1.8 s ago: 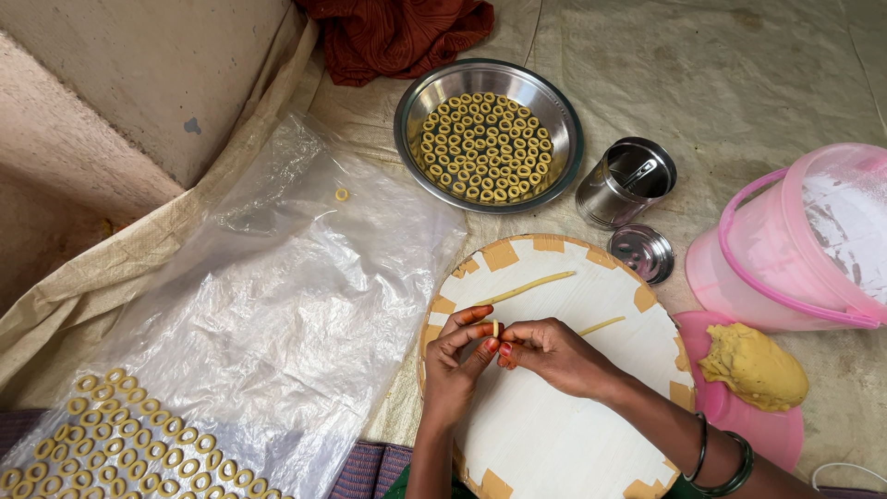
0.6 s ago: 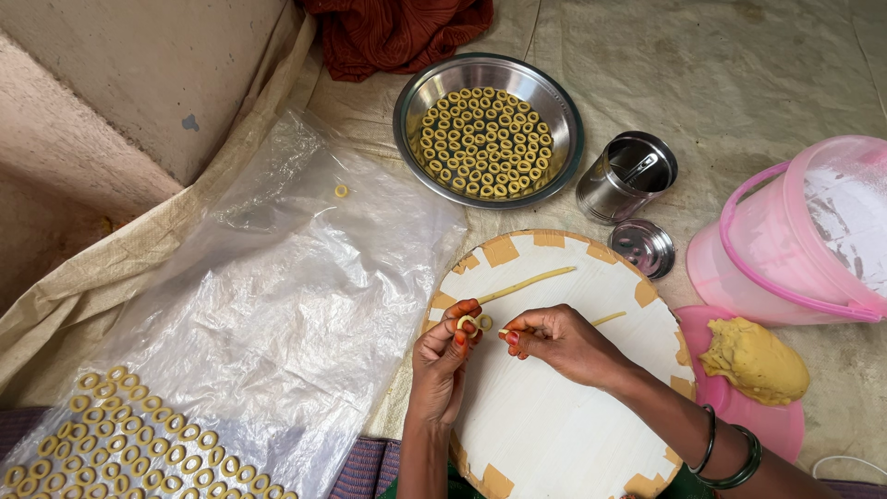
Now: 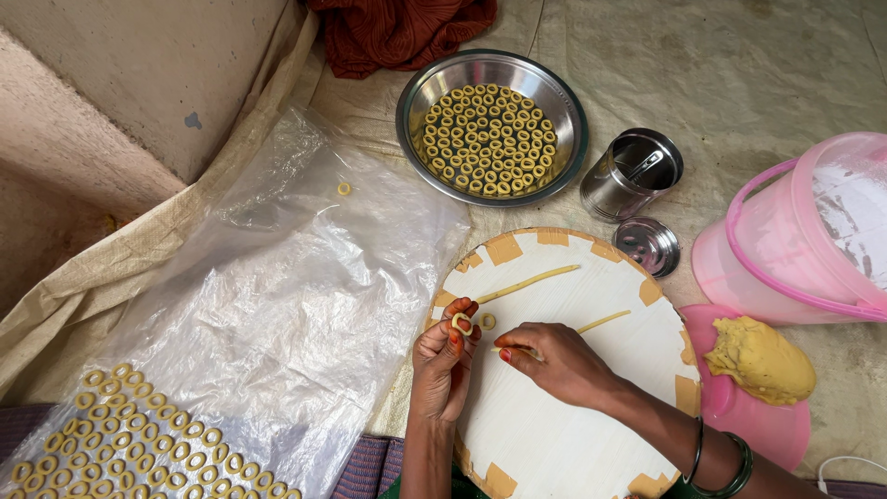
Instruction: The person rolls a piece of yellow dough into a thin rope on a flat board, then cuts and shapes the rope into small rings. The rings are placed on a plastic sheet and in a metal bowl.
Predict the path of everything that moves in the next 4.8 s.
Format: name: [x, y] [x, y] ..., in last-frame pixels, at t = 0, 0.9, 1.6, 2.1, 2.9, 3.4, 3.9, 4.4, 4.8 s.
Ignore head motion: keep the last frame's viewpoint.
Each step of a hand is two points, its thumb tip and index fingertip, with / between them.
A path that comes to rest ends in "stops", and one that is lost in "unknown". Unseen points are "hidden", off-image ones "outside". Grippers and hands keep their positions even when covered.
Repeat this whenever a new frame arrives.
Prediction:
thin yellow dough rope: [585, 328] [527, 367] stops
small yellow dough ring: [462, 323] [498, 329] [500, 332] [502, 339] [501, 338] [502, 330] stops
left hand: [461, 331]/[469, 323] [490, 332]/[494, 320] [496, 339]/[502, 334] [505, 349]/[509, 336] [499, 346]/[504, 338] [503, 343]/[501, 332] [497, 338]/[498, 322] [499, 335]/[496, 314] [501, 338]/[501, 321]
right hand: [504, 358]/[502, 347] [510, 337]/[498, 325] [509, 336]/[499, 323] [512, 340]/[499, 331] [515, 338]/[502, 328] [512, 336]/[498, 320] [516, 336]/[497, 318] [515, 337]/[504, 318] [515, 335]/[512, 313]

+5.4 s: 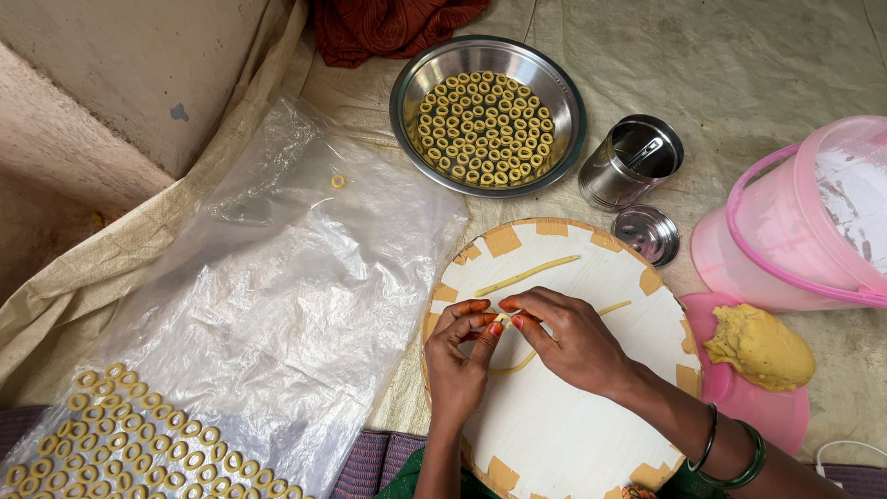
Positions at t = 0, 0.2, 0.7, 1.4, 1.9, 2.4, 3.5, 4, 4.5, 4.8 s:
thin yellow dough rope: [528, 359] [528, 359] [528, 359] [528, 359] [513, 371] [542, 334] [509, 336] [514, 338] [516, 320] [513, 325]
small yellow dough ring: [503, 319] [499, 320] [499, 317] [462, 315] [462, 327] stops
small yellow dough ring: hidden hidden hidden hidden hidden hidden [493, 313] [500, 326] [482, 313] [480, 326]
left hand: [498, 329]/[498, 318] [497, 327]/[499, 317] [494, 324]/[500, 318] [455, 323]/[454, 311] [439, 329]/[444, 311] [484, 336]/[498, 328] [493, 324]/[501, 310] [501, 342]/[503, 324] [482, 326]/[490, 318] [479, 332]/[487, 328]
right hand: [517, 320]/[506, 304] [518, 322]/[500, 307] [512, 325]/[502, 308] [521, 319]/[511, 311] [518, 383]/[507, 361] [528, 344]/[522, 338] [509, 345]/[504, 333] [511, 348]/[505, 344] [521, 331]/[514, 331] [520, 335]/[511, 332]

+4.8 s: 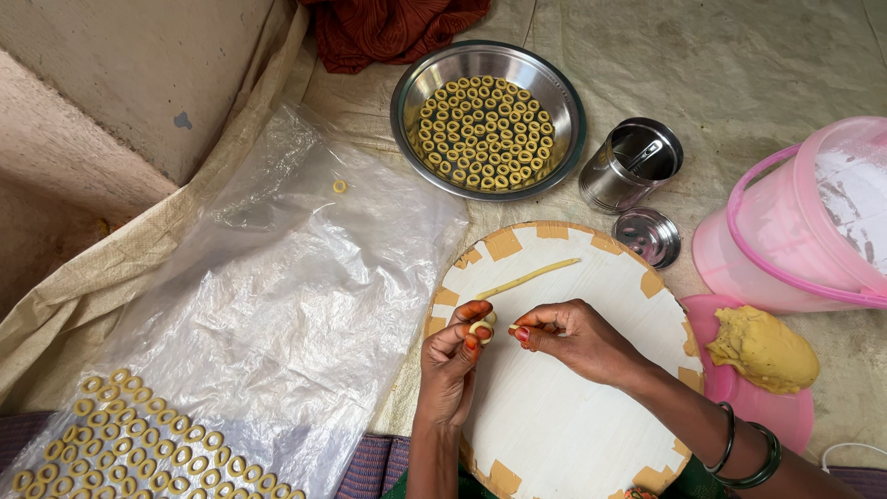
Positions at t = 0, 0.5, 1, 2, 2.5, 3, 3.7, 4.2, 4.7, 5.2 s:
thin yellow dough rope: [514, 328] [512, 335] [534, 355] [532, 373] [532, 373] [532, 373] [528, 363] [542, 326] [533, 333] [516, 343]
small yellow dough ring: [481, 330] [469, 329] [465, 323] [506, 338] [517, 295] [495, 270] stops
left hand: [480, 336]/[488, 332] [477, 340]/[477, 331] [456, 329]/[471, 320] [509, 351]/[507, 340] [482, 333]/[481, 321] [463, 330]/[461, 315] [502, 339]/[516, 327] [517, 349]/[531, 354] [499, 329]/[520, 323] [501, 331]/[512, 327]
right hand: [522, 338]/[513, 335] [517, 344]/[510, 344] [512, 362]/[508, 347] [533, 359]/[497, 330] [527, 310]/[509, 283] [526, 330]/[507, 314] [543, 363]/[537, 358] [563, 317]/[552, 312] [537, 339]/[524, 327] [518, 353]/[510, 355]

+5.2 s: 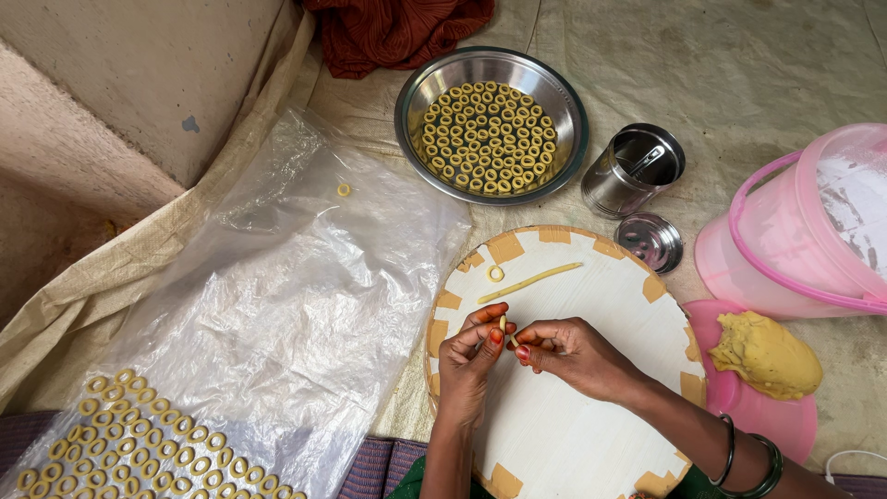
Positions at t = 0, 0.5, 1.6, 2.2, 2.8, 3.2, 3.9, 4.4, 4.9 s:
thin yellow dough rope: [517, 345] [522, 343] [520, 343] [515, 358] [514, 365] [547, 360] stops
small yellow dough ring: [502, 324] [511, 328] [482, 334] [470, 328] [467, 324] [482, 322] [522, 337] [535, 322] [514, 270]
left hand: [502, 333]/[513, 330] [511, 343]/[518, 328] [483, 342]/[492, 341] [479, 339]/[482, 325] [463, 332]/[477, 318] [495, 336]/[494, 323] [516, 359]/[525, 336] [517, 349]/[521, 329] [477, 331]/[478, 316]
right hand: [519, 356]/[511, 358] [525, 356]/[515, 351] [527, 348]/[523, 360] [518, 365]/[517, 372] [514, 377]/[506, 356] [525, 348]/[517, 342] [537, 325]/[514, 322] [540, 316]/[520, 311] [543, 261]/[534, 244]

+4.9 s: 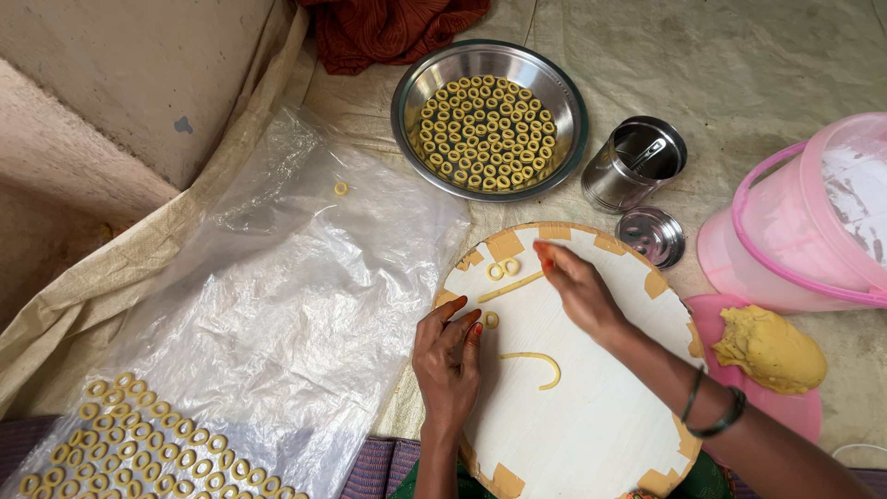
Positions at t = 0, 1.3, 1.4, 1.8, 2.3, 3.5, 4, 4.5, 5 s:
thin yellow dough rope: [547, 359] [537, 336] [536, 333] [533, 338] [540, 342] [518, 369] [509, 382] [530, 384] [530, 384]
small yellow dough ring: hidden hidden hidden [508, 326] [512, 326] [469, 327] [464, 324] [493, 322] [523, 337]
left hand: [477, 331]/[478, 316] [517, 349]/[528, 351] [516, 344]/[530, 344] [502, 328]/[515, 326] [512, 336]/[520, 323] [469, 335]/[479, 329] [467, 337]/[473, 325] [493, 330]/[502, 321] [521, 358]/[523, 338]
right hand: [543, 258]/[534, 241] [550, 337]/[541, 330] [549, 331]/[534, 326] [529, 344]/[521, 339] [524, 349]/[514, 347] [515, 378]/[517, 371] [515, 393]/[506, 370] [532, 345]/[517, 325] [540, 361]/[506, 330]

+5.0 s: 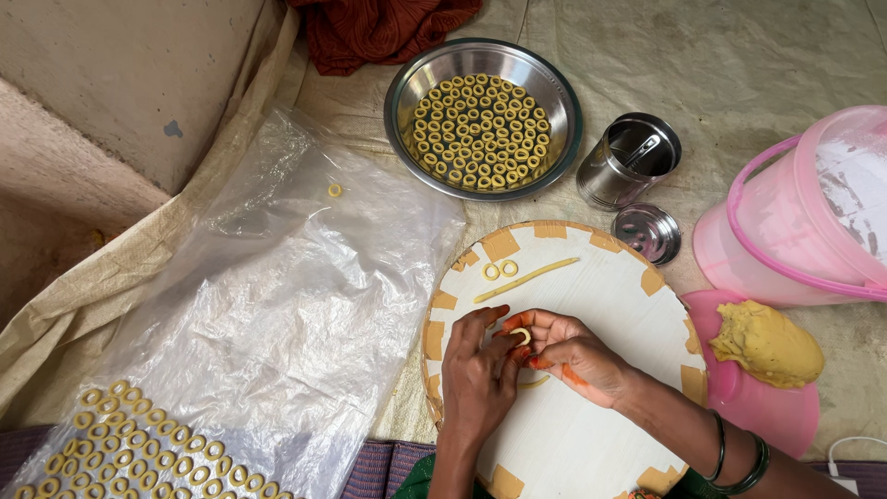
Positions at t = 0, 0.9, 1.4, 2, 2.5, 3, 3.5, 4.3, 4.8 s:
thin yellow dough rope: [534, 383] [534, 383] [534, 383] [536, 349] [538, 337] [515, 326] [519, 327] [518, 339] [491, 320]
small yellow dough ring: [520, 337] [535, 293] [527, 260] stops
left hand: [518, 358]/[519, 338] [513, 350]/[508, 336] [500, 341]/[495, 331] [499, 335]/[507, 321] [533, 356]/[535, 352] [512, 335]/[522, 332] [517, 337]/[523, 327] [522, 350]/[524, 340] [491, 331]/[499, 319]
right hand: [537, 360]/[503, 329] [544, 314]/[521, 286] [547, 315]/[537, 299] [549, 357]/[545, 346] [552, 336]/[547, 329] [535, 345]/[530, 325] [534, 347]/[529, 330] [530, 355]/[530, 349] [535, 352]/[531, 348]

